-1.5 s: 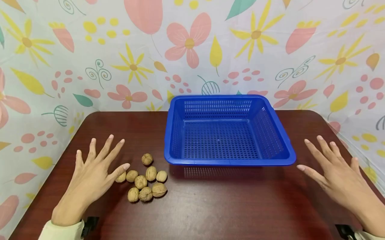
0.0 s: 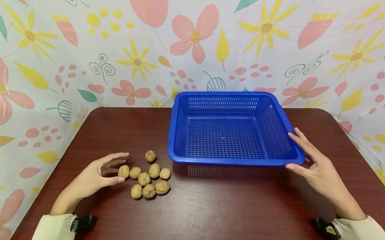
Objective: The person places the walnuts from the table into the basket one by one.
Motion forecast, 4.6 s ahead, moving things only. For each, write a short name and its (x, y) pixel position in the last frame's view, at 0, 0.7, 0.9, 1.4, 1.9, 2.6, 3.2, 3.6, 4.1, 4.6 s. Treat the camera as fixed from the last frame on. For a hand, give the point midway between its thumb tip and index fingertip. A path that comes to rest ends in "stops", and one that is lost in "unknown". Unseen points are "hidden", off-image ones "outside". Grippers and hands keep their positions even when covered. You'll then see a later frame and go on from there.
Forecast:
pale round walnut: (124, 172) (123, 173) (123, 172) (124, 169) (138, 148) (208, 124) (246, 125) (255, 145) (257, 154) (257, 151)
left hand: (133, 166) (133, 172) (133, 172) (133, 168) (145, 149) (216, 125) (254, 127) (263, 147) (266, 157) (267, 153)

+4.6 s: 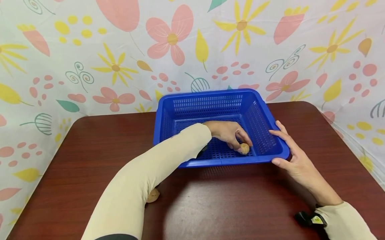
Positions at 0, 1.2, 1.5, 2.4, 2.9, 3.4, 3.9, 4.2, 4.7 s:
pale round walnut: (244, 149) (254, 152) stops
dark brown walnut: (137, 163) (137, 163) (137, 163) (137, 163) (139, 163) (136, 161) (135, 138) (159, 120) (208, 92)
left hand: (254, 149) (170, 128) (145, 145) (141, 158) (147, 164) (145, 160) (144, 137) (169, 119) (215, 92)

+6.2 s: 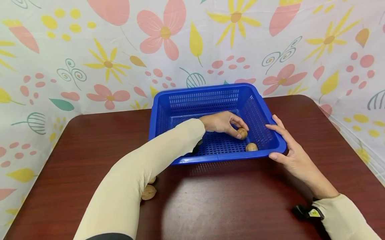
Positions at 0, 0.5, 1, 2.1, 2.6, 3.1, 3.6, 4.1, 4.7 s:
tan oval walnut: (119, 180) (119, 180) (119, 180) (119, 180) (119, 180) (119, 180) (119, 180) (119, 180) (117, 163)
left hand: (252, 134) (252, 135) (252, 133) (175, 118) (130, 151) (123, 174) (124, 180) (127, 180) (124, 161)

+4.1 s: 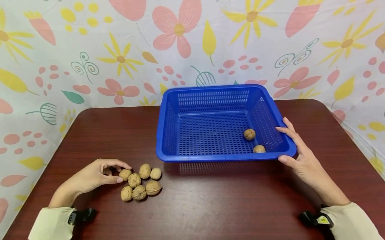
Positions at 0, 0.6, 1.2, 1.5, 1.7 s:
tan oval walnut: (125, 175) (124, 158) (155, 123) (184, 110) (202, 104)
left hand: (133, 175) (132, 156) (162, 124) (192, 110) (209, 104)

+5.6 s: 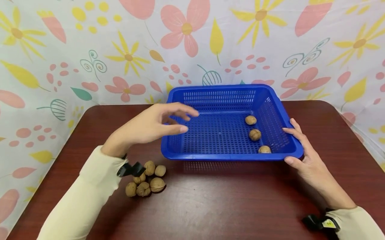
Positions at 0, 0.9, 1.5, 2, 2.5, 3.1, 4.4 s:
light tan walnut: (131, 189) (131, 189) (131, 188) (129, 184) (127, 180) (125, 156) (228, 114)
left hand: (199, 123) (137, 171) (141, 176) (140, 177) (138, 178) (135, 153) (239, 114)

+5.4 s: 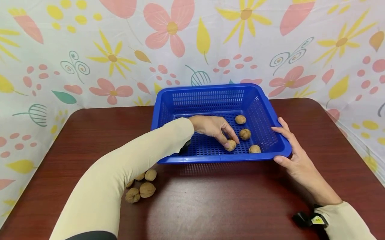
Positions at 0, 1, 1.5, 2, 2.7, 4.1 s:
light tan walnut: (230, 145) (237, 151) stops
left hand: (241, 146) (236, 136) (216, 113) (161, 124) (133, 162) (137, 178)

